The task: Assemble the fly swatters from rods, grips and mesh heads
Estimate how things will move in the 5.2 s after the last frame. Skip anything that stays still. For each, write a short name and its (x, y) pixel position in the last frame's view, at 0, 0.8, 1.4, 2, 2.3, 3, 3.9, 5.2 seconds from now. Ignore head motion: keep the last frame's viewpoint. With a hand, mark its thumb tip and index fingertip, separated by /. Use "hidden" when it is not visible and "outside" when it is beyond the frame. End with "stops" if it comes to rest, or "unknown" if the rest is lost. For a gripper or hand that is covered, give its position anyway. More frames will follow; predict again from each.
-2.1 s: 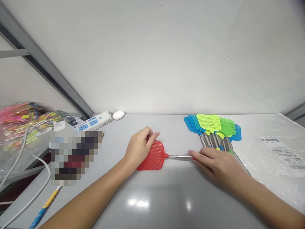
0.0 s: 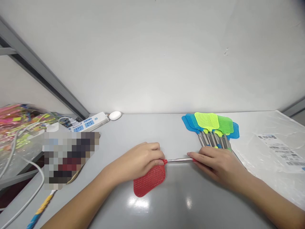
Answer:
red mesh swatter head: (150, 178) (148, 166) (148, 157) (146, 154) (147, 148) (155, 143) (158, 144) (146, 121)
telescopic metal rod with red grip: (192, 160) (191, 160) (191, 160) (190, 157) (190, 155) (194, 151) (196, 151) (195, 142)
left hand: (163, 161)/(163, 166) (153, 154)/(158, 162) (158, 154)/(161, 159) (162, 151)/(161, 156) (163, 146)/(165, 145) (161, 144)/(164, 142) (163, 142)/(166, 142) (156, 132)/(144, 109)
right hand: (199, 162)/(189, 156) (197, 161)/(189, 156) (195, 161)/(191, 156) (194, 161)/(192, 157) (194, 159)/(191, 154) (198, 154)/(194, 150) (200, 155)/(194, 151) (204, 148)/(199, 144)

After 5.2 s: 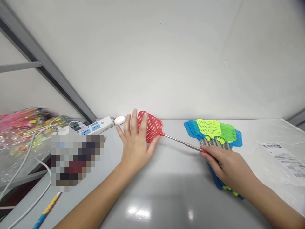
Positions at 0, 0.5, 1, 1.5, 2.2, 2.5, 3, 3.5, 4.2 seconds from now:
red mesh swatter head: (149, 127) (138, 144) (116, 125) (114, 144) (114, 147) (93, 132) (61, 122) (54, 120) (70, 106)
telescopic metal rod with red grip: (196, 148) (192, 158) (185, 149) (185, 153) (192, 159) (183, 148) (174, 141) (170, 139) (165, 132)
left hand: (159, 137)/(148, 115) (170, 153)/(173, 156) (145, 135)/(143, 137) (168, 153)/(165, 156) (183, 165)/(166, 159) (150, 138)/(143, 144) (118, 124)/(115, 135) (144, 131)/(139, 139) (199, 139)/(184, 140)
right hand: (206, 155)/(201, 150) (198, 162)/(193, 160) (201, 156)/(197, 155) (201, 157)/(199, 156) (197, 161)/(200, 165) (205, 154)/(206, 154) (215, 149)/(217, 150) (210, 147)/(215, 151) (207, 146)/(210, 149)

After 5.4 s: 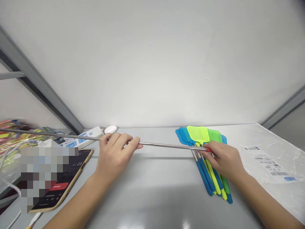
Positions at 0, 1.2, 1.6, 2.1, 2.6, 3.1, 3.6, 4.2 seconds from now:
red mesh swatter head: hidden hidden hidden (34, 141) (58, 127) (64, 134) (63, 137) (80, 154)
telescopic metal rod with red grip: (119, 141) (122, 158) (122, 160) (136, 151) (157, 140) (165, 143) (165, 145) (169, 159)
left hand: (138, 141)/(138, 141) (160, 156)/(157, 162) (169, 162)/(163, 166) (152, 152)/(148, 153) (131, 137)/(129, 138) (135, 140)/(135, 144) (138, 142)/(137, 146) (157, 157)/(154, 163)
right hand: (201, 151)/(206, 151) (195, 157)/(210, 169) (189, 162)/(203, 174) (200, 153)/(213, 163) (211, 146)/(222, 153) (211, 144)/(227, 154) (211, 144)/(228, 153) (198, 155)/(215, 165)

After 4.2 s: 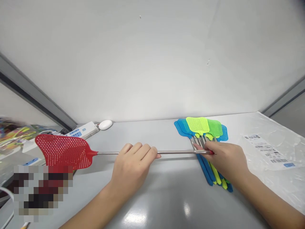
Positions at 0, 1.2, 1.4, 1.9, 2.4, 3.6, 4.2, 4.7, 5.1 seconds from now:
red mesh swatter head: (64, 153) (83, 165) (97, 156) (117, 130) (121, 130) (151, 141) (189, 97) (210, 119) (210, 123)
telescopic metal rod with red grip: (167, 152) (175, 164) (178, 158) (187, 141) (188, 141) (192, 152) (214, 138) (217, 152) (214, 155)
left hand: (154, 151)/(152, 158) (171, 165)/(165, 169) (162, 158)/(157, 160) (140, 139)/(140, 134) (106, 123)/(114, 128) (146, 135)/(148, 140) (139, 132)/(150, 143) (147, 137)/(153, 148) (150, 139)/(155, 150)
right hand: (197, 146)/(215, 156) (189, 161)/(196, 170) (193, 158)/(198, 164) (200, 145)/(207, 148) (200, 146)/(207, 148) (192, 155)/(189, 151) (210, 131)/(210, 137) (213, 139)/(221, 148) (211, 143)/(219, 152)

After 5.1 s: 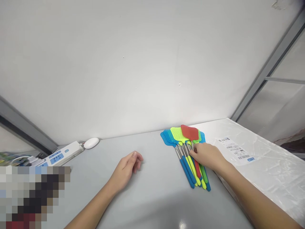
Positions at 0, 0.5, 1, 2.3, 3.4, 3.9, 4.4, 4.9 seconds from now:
red mesh swatter head: (190, 132) (188, 133) (191, 134) (149, 164) (142, 149) (143, 145) stops
telescopic metal rod with red grip: (196, 160) (197, 160) (197, 161) (110, 172) (107, 159) (111, 151) stops
bunch of blue and green fly swatters: (187, 152) (187, 152) (189, 152) (128, 164) (124, 156) (125, 149) stops
left hand: (136, 153)/(142, 163) (146, 155)/(146, 165) (189, 142)/(179, 146) (128, 173)/(129, 151) (130, 162)/(127, 145) (130, 154)/(128, 143) (151, 177)/(152, 167) (159, 180)/(163, 169)
right hand: (193, 150)/(199, 158) (194, 139)/(199, 149) (194, 147)/(193, 143) (174, 158)/(175, 158) (173, 168)/(167, 148) (173, 165)/(166, 149) stops

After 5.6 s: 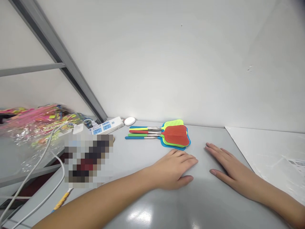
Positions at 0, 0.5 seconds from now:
right hand: (212, 172)/(206, 149) (213, 173)/(211, 162)

